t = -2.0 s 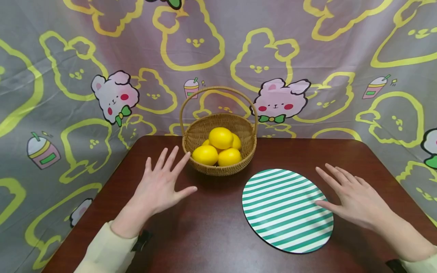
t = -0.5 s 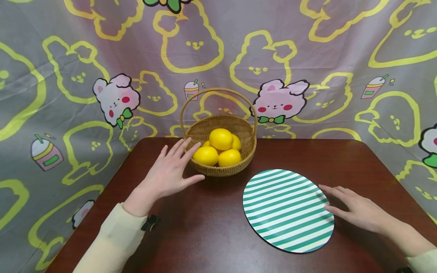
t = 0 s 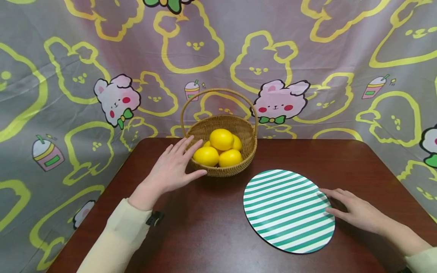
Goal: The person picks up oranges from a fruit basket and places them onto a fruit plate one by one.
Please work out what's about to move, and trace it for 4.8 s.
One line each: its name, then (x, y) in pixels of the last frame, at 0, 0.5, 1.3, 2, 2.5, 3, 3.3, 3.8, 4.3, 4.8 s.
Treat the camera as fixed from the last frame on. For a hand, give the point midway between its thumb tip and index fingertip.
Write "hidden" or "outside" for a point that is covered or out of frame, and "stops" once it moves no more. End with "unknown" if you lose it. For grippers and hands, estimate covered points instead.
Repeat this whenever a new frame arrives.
left hand: (203, 157) (205, 153) (209, 143) (216, 137) (221, 135) (223, 135) (224, 138) stops

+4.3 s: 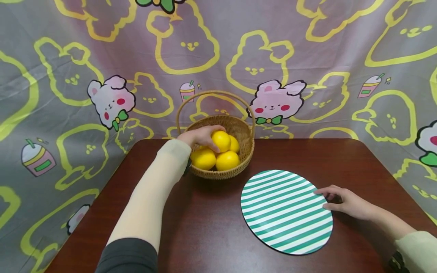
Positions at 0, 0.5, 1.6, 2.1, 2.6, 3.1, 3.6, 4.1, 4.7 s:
yellow citrus fruit: (220, 141) (219, 140) (220, 132) (228, 140) (248, 150) (270, 166) (283, 177) stops
left hand: (222, 140) (223, 140) (223, 130) (230, 138) (251, 148) (273, 164) (286, 176) stops

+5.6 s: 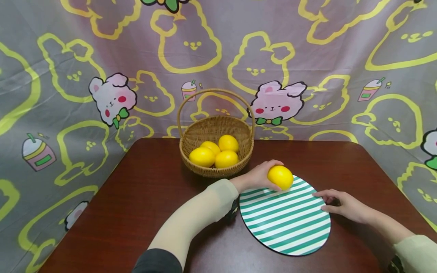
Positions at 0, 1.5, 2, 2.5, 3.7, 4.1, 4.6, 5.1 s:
left hand: (283, 177) (283, 175) (272, 175) (248, 165) (208, 149) (207, 151) (210, 155) (209, 159)

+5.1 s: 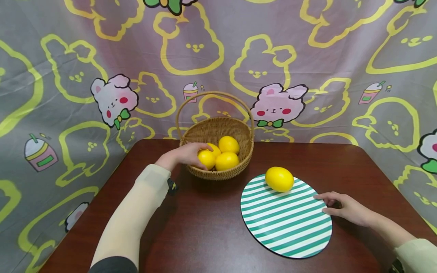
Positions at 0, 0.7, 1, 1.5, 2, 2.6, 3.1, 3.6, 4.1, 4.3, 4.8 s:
yellow citrus fruit: (204, 159) (204, 162) (206, 159) (209, 156) (211, 151) (223, 150) (234, 158) (251, 175) (261, 190) (262, 194) (260, 195)
left hand: (210, 160) (209, 163) (211, 160) (214, 156) (216, 150) (227, 150) (238, 158) (255, 177) (265, 192) (266, 196) (265, 198)

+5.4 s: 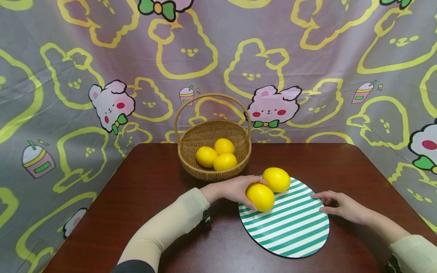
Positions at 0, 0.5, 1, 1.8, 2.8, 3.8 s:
yellow citrus fruit: (260, 197) (258, 197) (258, 200) (256, 206) (253, 211) (253, 211)
left hand: (262, 198) (261, 197) (260, 198) (260, 201) (260, 202) (240, 167)

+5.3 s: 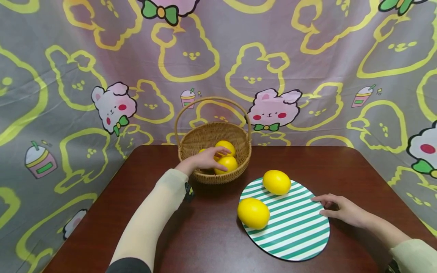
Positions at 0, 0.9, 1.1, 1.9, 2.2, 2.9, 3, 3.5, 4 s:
yellow citrus fruit: (226, 165) (226, 170) (226, 170) (225, 170) (224, 168) (225, 160) (225, 159) (227, 157) (231, 157)

